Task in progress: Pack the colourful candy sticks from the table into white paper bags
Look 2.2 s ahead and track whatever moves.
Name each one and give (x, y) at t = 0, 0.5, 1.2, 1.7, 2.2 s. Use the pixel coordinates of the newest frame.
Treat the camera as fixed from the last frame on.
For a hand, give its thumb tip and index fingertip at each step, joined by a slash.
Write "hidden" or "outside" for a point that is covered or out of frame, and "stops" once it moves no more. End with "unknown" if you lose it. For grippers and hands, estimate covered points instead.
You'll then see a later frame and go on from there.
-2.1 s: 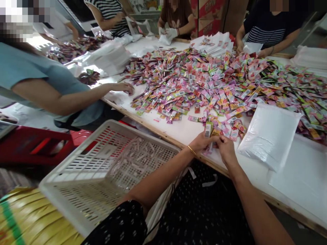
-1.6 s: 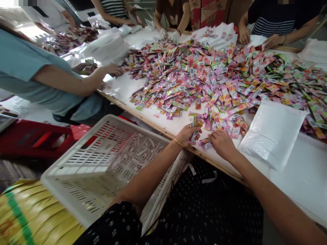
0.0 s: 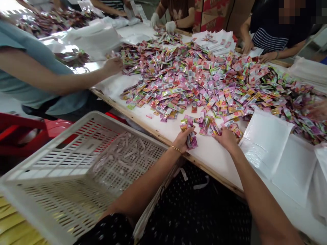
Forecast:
bunch of colourful candy sticks: (190, 133) (203, 137) (188, 135) (205, 135) (259, 71)
white paper bag: (265, 142) (265, 142) (265, 142) (261, 144) (255, 146)
left hand: (195, 128)/(195, 129) (212, 132)/(208, 133) (195, 129)/(193, 128) (213, 132)/(210, 132) (277, 81)/(267, 76)
right hand: (214, 136)/(219, 131) (215, 133)/(214, 134) (213, 124)/(214, 127) (253, 125)/(252, 121) (262, 132)/(263, 132)

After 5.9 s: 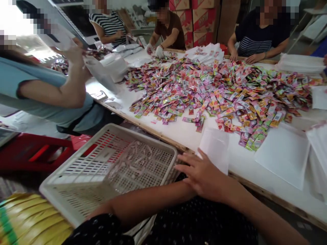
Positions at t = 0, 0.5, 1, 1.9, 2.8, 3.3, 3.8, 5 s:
white paper bag: (215, 151) (210, 156) (224, 165) (222, 157) (221, 156) hidden hidden hidden
right hand: (189, 173)/(182, 167) (224, 183)/(221, 190) (245, 186)/(244, 188) (239, 184)/(232, 176) (236, 168)/(240, 178) unknown

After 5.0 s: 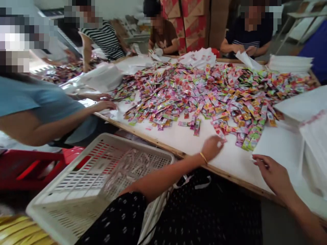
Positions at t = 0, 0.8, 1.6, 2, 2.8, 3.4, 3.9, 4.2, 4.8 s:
bunch of colourful candy sticks: hidden (216, 148) (229, 149) (228, 148) (222, 144) (215, 141) (221, 138) (221, 138) (231, 143)
left hand: (222, 140)/(221, 138) (206, 136)/(205, 130) (213, 131)/(211, 129) (212, 137)/(210, 137) (226, 139)/(220, 138) (223, 136)/(221, 138) (229, 137)/(225, 139) (230, 136)/(226, 136) (236, 138)/(235, 139)
right hand: (255, 160)/(251, 157) (218, 153)/(219, 146) (229, 139)/(231, 140) (227, 139)/(229, 139) (226, 136)/(225, 136) (240, 133)/(242, 134) (226, 139)/(225, 139) (248, 133)/(255, 133) (235, 142)/(232, 141)

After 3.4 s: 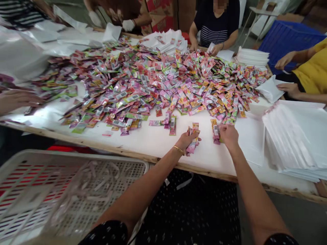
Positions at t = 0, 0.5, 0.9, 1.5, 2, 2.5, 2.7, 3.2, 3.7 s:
white paper bag: (250, 139) (250, 139) (250, 139) (250, 139) (245, 140) (250, 155) (215, 158) (199, 174) (208, 185)
bunch of colourful candy sticks: (193, 139) (200, 135) (199, 135) (209, 140) (192, 140) (187, 111) (194, 95) (193, 110) (189, 133)
left hand: (201, 133)/(199, 135) (206, 133)/(203, 135) (208, 132)/(204, 133) (213, 134)/(213, 135) (197, 134)/(198, 136) (195, 103)/(199, 107) (200, 105)/(195, 92) (201, 121)/(197, 112) (198, 135)/(193, 129)
right hand: (217, 127)/(219, 128) (204, 134)/(203, 135) (224, 126)/(229, 125) (212, 138)/(210, 137) (246, 125)/(247, 121) (233, 129)/(236, 132) (204, 132)/(204, 133) (196, 134)/(198, 128) (198, 136)/(198, 141)

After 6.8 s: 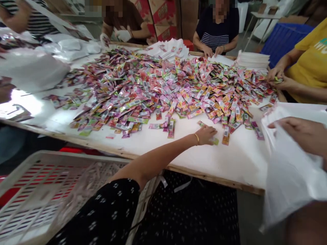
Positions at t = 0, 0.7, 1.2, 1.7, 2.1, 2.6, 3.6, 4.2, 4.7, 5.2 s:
white paper bag: hidden (231, 157) (208, 165) stops
bunch of colourful candy sticks: (209, 134) (203, 132) (191, 133) (157, 120) (161, 124) (171, 126) (156, 128) (159, 133) (168, 130) (157, 128)
left hand: (212, 143)/(216, 134) (205, 121)/(205, 123) (196, 133)/(190, 135) (162, 120)/(160, 121) (158, 127)/(157, 126) (174, 129)/(169, 129) (157, 117)/(162, 119) (164, 125)/(163, 129) (173, 127)/(170, 130) (159, 120)/(159, 123)

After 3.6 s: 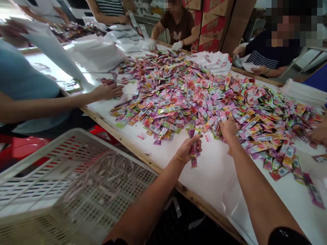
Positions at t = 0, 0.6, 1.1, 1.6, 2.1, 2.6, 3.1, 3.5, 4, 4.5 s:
white paper bag: (245, 208) (245, 208) (245, 208) (245, 208) (245, 208) (245, 208) outside outside hidden hidden
bunch of colourful candy sticks: (195, 146) (198, 154) (205, 152) (195, 146) (203, 150) (214, 165) (229, 174) (245, 164) (315, 182) (312, 207)
left hand: (201, 136)/(201, 138) (207, 149)/(201, 151) (217, 155)/(209, 154) (199, 138)/(198, 141) (209, 143)/(208, 143) (223, 155)/(221, 159) (235, 166)/(227, 161) (261, 173)/(247, 154) (310, 206)/(296, 178) (301, 223)/(298, 210)
right hand: (219, 124)/(226, 120) (215, 157)/(216, 154) (210, 153)/(212, 154) (218, 131)/(226, 125) (225, 140)/(231, 146) (240, 171)/(235, 165) (237, 177)/(238, 173) (260, 162)/(256, 164) outside outside

